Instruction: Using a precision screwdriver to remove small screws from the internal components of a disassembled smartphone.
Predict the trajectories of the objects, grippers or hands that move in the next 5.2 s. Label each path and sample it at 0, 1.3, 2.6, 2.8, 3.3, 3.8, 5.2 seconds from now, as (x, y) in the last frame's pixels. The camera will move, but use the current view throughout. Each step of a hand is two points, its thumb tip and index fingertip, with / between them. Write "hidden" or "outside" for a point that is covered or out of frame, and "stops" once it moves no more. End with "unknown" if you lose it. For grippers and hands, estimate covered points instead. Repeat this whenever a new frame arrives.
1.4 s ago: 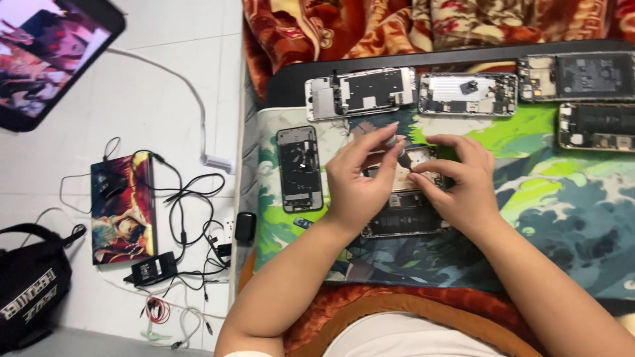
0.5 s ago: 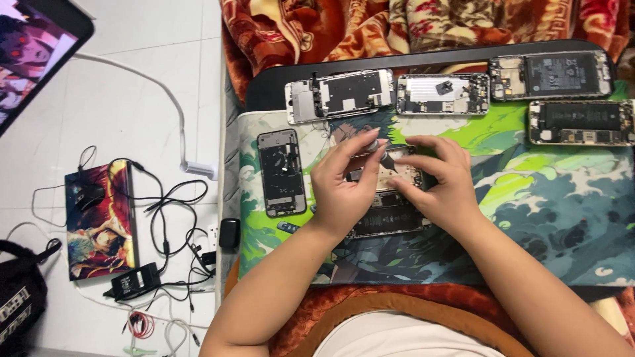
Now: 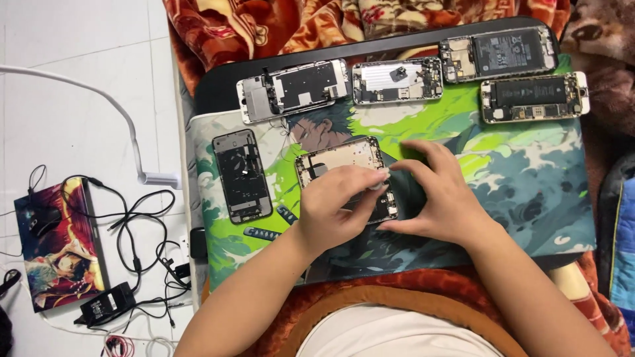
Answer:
gray precision screwdriver: (378, 185) (391, 195) hidden hidden hidden hidden (341, 152)
left hand: (380, 179)/(384, 168) (392, 193)/(400, 181) (408, 203)/(416, 203) (417, 210)/(415, 204) (410, 204)/(417, 207) (404, 204)/(420, 208) (341, 144)/(341, 126)
right hand: (382, 225)/(392, 166) (383, 223)/(398, 181) (387, 215)/(402, 186) stops

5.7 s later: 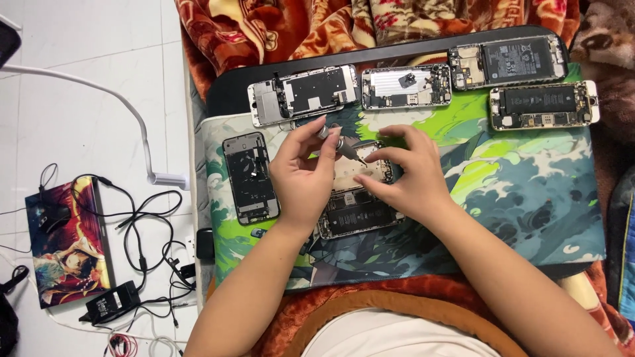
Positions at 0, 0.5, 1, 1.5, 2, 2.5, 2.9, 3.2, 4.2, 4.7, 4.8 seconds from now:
gray precision screwdriver: (340, 145) (341, 147) (341, 147) (343, 148) (393, 187) (401, 197) (402, 197) hidden hidden hidden hidden
left hand: (336, 136)/(326, 118) (338, 137)/(327, 119) (338, 138)/(327, 121) (339, 140)/(329, 122) (393, 184)/(397, 170) (400, 193)/(408, 183) (403, 194)/(413, 184) (414, 208)/(428, 203) (420, 216)/(428, 225) (422, 219)/(427, 228) (414, 216)/(431, 226)
right hand: (360, 174)/(369, 163) (362, 169)/(364, 164) (366, 168)/(367, 165) (365, 175)/(369, 161) (391, 229)/(411, 180) (389, 227)/(417, 194) (391, 226)/(419, 194) (394, 221)/(418, 192) stops

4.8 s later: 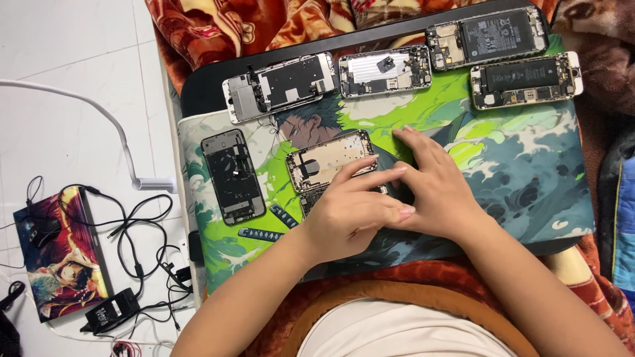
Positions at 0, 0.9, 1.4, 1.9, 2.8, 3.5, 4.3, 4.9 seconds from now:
gray precision screwdriver: hidden (332, 148) (336, 152) (357, 168) (368, 175) (369, 178) (375, 184) (374, 183)
left hand: (395, 206)/(411, 216) (334, 146)/(336, 131) (338, 148)/(342, 133) (356, 160)/(352, 145) (365, 169)/(362, 154) (369, 173)/(370, 158) (377, 179)/(385, 168) (374, 178)/(382, 169)
right hand: (381, 208)/(402, 182) (374, 218)/(400, 186) (373, 220)/(398, 185) (373, 184)/(373, 182) (380, 184)/(378, 182) (379, 185)/(381, 184) (380, 185)/(383, 184) (374, 217)/(399, 179)

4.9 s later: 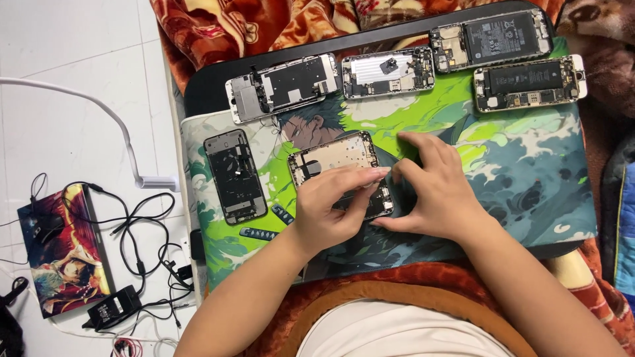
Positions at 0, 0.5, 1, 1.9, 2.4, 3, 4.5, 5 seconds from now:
gray precision screwdriver: (374, 184) (376, 188) (381, 197) (383, 202) (367, 180) (352, 168) (385, 206) (384, 205)
left hand: (374, 180)/(382, 170) (376, 184)/(385, 172) (380, 191)/(392, 182) (383, 195)/(398, 187) (365, 175)/(368, 159) (340, 150)/(339, 135) (386, 201)/(399, 193) (393, 208)/(408, 203)
right hand: (374, 218)/(399, 180) (365, 215)/(397, 186) (370, 212)/(394, 181) (374, 211)/(394, 182) (365, 217)/(396, 185) (360, 220)/(397, 186) (370, 211)/(396, 184) (371, 209)/(397, 186)

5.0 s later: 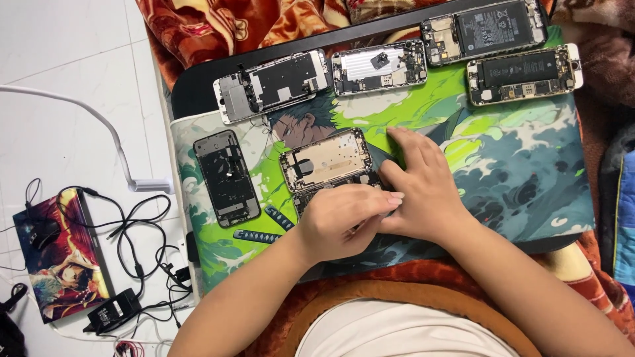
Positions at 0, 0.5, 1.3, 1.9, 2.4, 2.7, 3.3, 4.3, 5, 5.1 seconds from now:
left hand: (387, 206)/(402, 200) (377, 198)/(385, 190) (378, 197)/(385, 190) (376, 196)/(383, 189) (377, 194)/(386, 187) (380, 198)/(391, 190) (384, 201)/(397, 193) (403, 220)/(413, 222) (384, 202)/(393, 198) (363, 185)/(371, 175)
right hand: (367, 206)/(392, 181) (374, 211)/(387, 192) (378, 202)/(375, 198) (377, 200)/(375, 196) (376, 208)/(375, 192) (373, 219)/(387, 183) (373, 215)/(394, 190) (379, 201)/(397, 191) (370, 211)/(397, 191) (369, 215)/(395, 194)

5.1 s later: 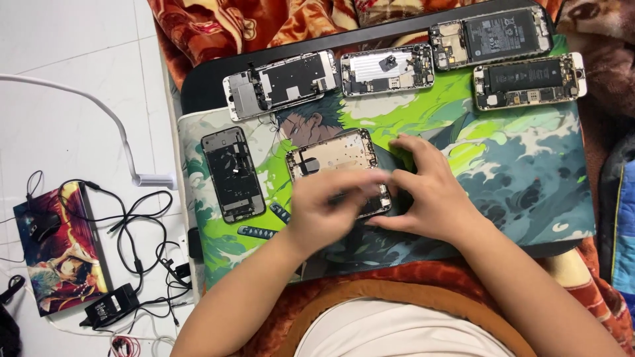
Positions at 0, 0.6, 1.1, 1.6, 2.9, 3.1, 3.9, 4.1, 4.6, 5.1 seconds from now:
gray precision screwdriver: hidden (343, 150) (349, 164) (368, 177) (360, 175) (363, 177) (366, 177) (362, 173) (342, 160) (366, 180)
left hand: (369, 184)/(379, 174) (346, 145)/(348, 131) (356, 158)/(355, 147) (374, 174)/(375, 159) (370, 173)/(368, 159) (373, 173)/(373, 160) (376, 173)/(377, 159) (368, 168)/(368, 155) (327, 142)/(321, 129) (376, 178)/(375, 163)
right hand: (373, 215)/(399, 194) (373, 219)/(398, 197) (381, 188)/(387, 173) (384, 182)/(384, 181) (379, 206)/(390, 177) (374, 215)/(389, 170) stops

